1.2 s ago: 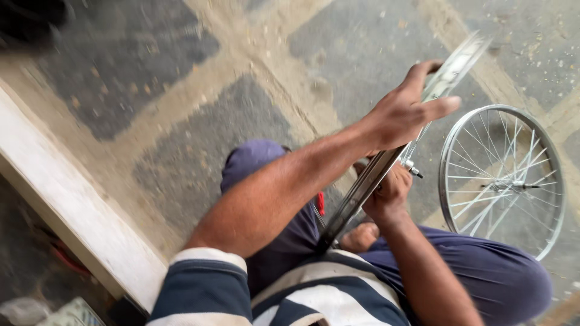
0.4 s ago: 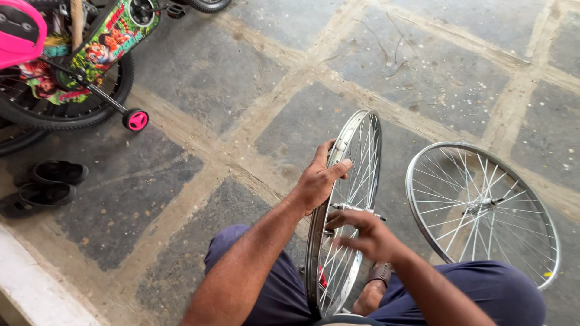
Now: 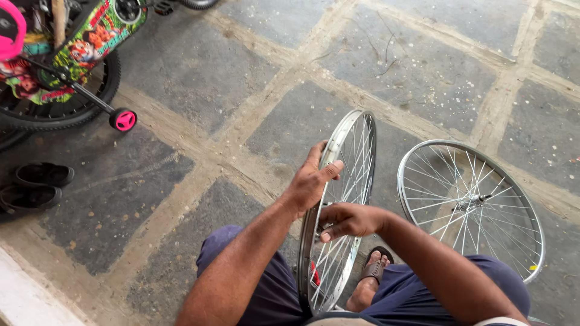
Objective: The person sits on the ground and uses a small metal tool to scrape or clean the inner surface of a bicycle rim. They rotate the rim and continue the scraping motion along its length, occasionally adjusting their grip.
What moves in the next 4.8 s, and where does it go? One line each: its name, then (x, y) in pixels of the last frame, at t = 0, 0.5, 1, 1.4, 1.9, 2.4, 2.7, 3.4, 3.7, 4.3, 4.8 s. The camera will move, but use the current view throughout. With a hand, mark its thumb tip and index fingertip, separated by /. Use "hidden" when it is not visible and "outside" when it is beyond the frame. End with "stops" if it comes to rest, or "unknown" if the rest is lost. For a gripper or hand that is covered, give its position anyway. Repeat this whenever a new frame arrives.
silver spoked bicycle wheel rim: (338, 210) (339, 203) (343, 199) (342, 199) (340, 194) (347, 184) (360, 184) (379, 184) (386, 195) (362, 200) (357, 187)
left hand: (340, 162)/(331, 141) (346, 159)/(337, 137) (353, 166)/(345, 140) (367, 150)/(357, 131) (345, 136)/(349, 123) (340, 260)/(313, 209) (350, 259)/(321, 205) (363, 259)/(338, 202) (363, 270)/(356, 215) (330, 287)/(324, 247) (344, 259)/(324, 210)
right hand: (322, 240)/(315, 234) (322, 237)/(319, 224) (334, 248)/(320, 235) (313, 230)/(333, 222) (340, 217)/(336, 209) (341, 240)/(328, 218) (336, 220)/(346, 210) (348, 215)/(370, 224) (366, 241)/(363, 225) (372, 234)/(372, 221) (344, 224)/(340, 202)

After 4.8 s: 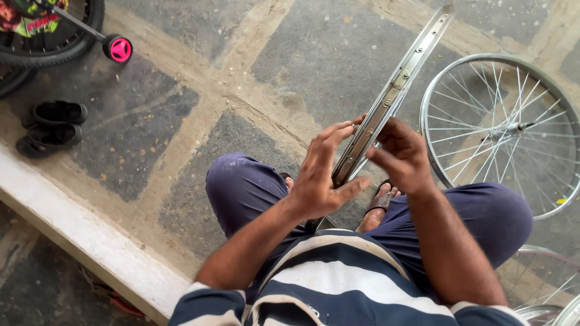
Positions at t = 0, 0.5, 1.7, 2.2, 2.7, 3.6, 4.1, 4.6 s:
left hand: (367, 183)/(346, 130) (360, 194)/(342, 133) (350, 196)/(334, 133) (353, 197)/(335, 134) stops
right hand: (369, 145)/(368, 121) (386, 164)/(380, 152) (375, 161)/(353, 141) (365, 151)/(369, 140) (350, 161)/(359, 139) (374, 166)/(358, 140) (371, 159)/(358, 137) (346, 157)/(374, 150)

